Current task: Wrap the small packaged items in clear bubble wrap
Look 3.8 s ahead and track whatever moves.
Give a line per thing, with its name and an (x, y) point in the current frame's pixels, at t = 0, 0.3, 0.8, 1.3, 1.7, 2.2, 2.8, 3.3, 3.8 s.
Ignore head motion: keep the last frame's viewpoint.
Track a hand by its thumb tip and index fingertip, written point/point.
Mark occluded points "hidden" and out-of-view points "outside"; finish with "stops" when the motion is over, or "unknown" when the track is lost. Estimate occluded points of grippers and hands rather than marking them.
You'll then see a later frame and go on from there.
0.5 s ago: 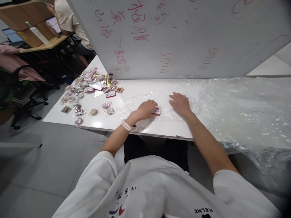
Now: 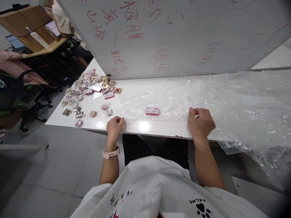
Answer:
red and white flat packet: (152, 111) (152, 111) (156, 110) (157, 110) (158, 109) (158, 107) (156, 104) (156, 107) (160, 104)
clear plastic wrap sheet: (155, 104) (167, 102) (166, 102) (156, 93) (161, 92) (167, 94) (167, 92) (163, 96) (158, 99)
left hand: (124, 118)/(122, 122) (145, 105)/(145, 109) (165, 131)/(170, 118) (156, 122)/(161, 119) (155, 116)/(159, 110) (156, 103)/(152, 109) (153, 99)/(153, 98) (156, 111)/(154, 105) (159, 106)/(159, 103)
right hand: (193, 108)/(192, 111) (191, 112)/(196, 110) (182, 104)/(187, 97) (152, 107)/(147, 106) (159, 98)/(153, 100) (203, 91)/(205, 89) (156, 107)/(154, 101) (168, 93)/(167, 93) (158, 96)/(157, 97)

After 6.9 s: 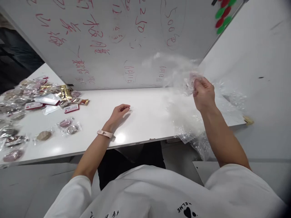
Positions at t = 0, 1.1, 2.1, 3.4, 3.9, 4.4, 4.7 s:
round snacks in clear wrappers: (69, 127) (69, 127) (69, 127) (87, 123) (144, 126) stops
clear plastic wrap sheet: (180, 82) (139, 123) (140, 118) (140, 118) (140, 118) (141, 117) (143, 115)
left hand: (131, 109)/(131, 108) (124, 116)/(120, 106) (113, 123)/(113, 119) (93, 125)/(92, 119) (144, 134)/(146, 125) (121, 133)/(118, 138) (141, 124)/(139, 128)
right hand: (196, 79)/(190, 76) (146, 114)/(149, 102) (136, 125)/(133, 118) (136, 125)/(133, 118) (151, 111)/(147, 107) (139, 124)/(139, 126) (140, 123)/(140, 126)

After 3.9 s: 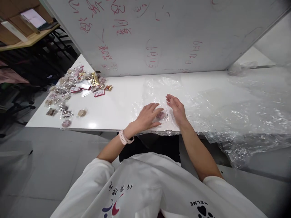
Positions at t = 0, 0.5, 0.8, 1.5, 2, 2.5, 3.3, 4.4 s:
round snacks in clear wrappers: (161, 115) (159, 115) (161, 114) (164, 115) (166, 116) (159, 113) (161, 117) (161, 120)
clear plastic wrap sheet: (159, 106) (159, 105) (162, 104) (163, 103) (167, 103) (163, 103) (163, 100) (179, 109)
left hand: (160, 123)/(163, 114) (137, 118)/(133, 123) (158, 112)/(155, 116) (163, 124)/(170, 115) (166, 118)/(167, 119) (163, 115)/(159, 107) (162, 121)/(162, 114) (162, 123)/(164, 119)
right hand: (171, 99)/(167, 95) (156, 113)/(156, 115) (157, 111)/(157, 114) (168, 106)/(167, 98) (184, 128)/(179, 133) (159, 114)/(155, 105) (176, 104)/(179, 89) (181, 93)/(182, 94)

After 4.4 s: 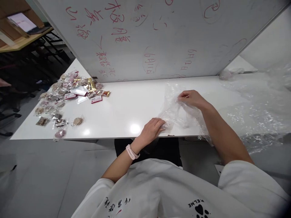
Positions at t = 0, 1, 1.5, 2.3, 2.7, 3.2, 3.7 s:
round snacks in clear wrappers: (165, 126) (171, 120) (171, 122) (163, 116) (161, 115) (161, 110) (162, 108)
clear plastic wrap sheet: (178, 112) (173, 107) (174, 107) (161, 107) stops
left hand: (165, 128)/(166, 124) (170, 121)/(170, 123) (171, 120)/(170, 118) (161, 117)/(162, 114) (163, 117)/(159, 112) (166, 113)/(163, 109) (164, 104)/(160, 96)
right hand: (180, 97)/(181, 98) (175, 122)/(170, 114) (170, 126)/(169, 116) (167, 113)/(164, 111) (165, 114)/(164, 114) (164, 107)/(166, 103) (165, 103)/(163, 100)

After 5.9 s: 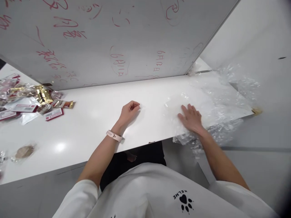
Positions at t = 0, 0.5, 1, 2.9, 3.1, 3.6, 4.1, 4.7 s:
clear plastic wrap sheet: (189, 118) (136, 120) (143, 117) (112, 156) (137, 131) (128, 127) stops
red and white flat packet: (54, 114) (54, 114) (54, 114) (54, 114) (54, 114) (58, 114) (47, 113) (84, 120)
left hand: (140, 107)/(140, 107) (110, 117)/(109, 112) (120, 119)/(121, 113) (33, 111)/(45, 95) (89, 114)/(88, 106) (58, 116)/(60, 110) (54, 113)/(43, 118) unknown
right hand: (176, 115)/(179, 107) (127, 103)/(127, 93) (155, 117)/(152, 113) (156, 125)/(149, 118) (157, 110)/(157, 108) (130, 123)/(126, 116) stops

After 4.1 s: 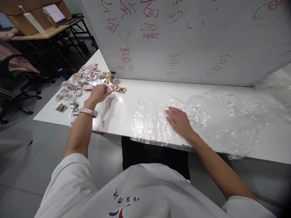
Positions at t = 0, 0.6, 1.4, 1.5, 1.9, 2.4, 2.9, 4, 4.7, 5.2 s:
clear plastic wrap sheet: (159, 123) (159, 123) (159, 123) (159, 123) (164, 121) (167, 117) (171, 116) (169, 117) (167, 116) (165, 117)
red and white flat packet: (108, 90) (131, 103) (171, 125) (172, 125) (170, 126) (174, 126) (171, 126) stops
right hand: (168, 117)/(165, 111) (169, 116)/(165, 111) (177, 111)/(170, 108) (177, 111)/(171, 107) (167, 130)/(161, 122) (169, 128)/(162, 119) (199, 143)/(194, 130) (166, 127)/(166, 124) (167, 129)/(165, 126) (192, 141)/(190, 135)

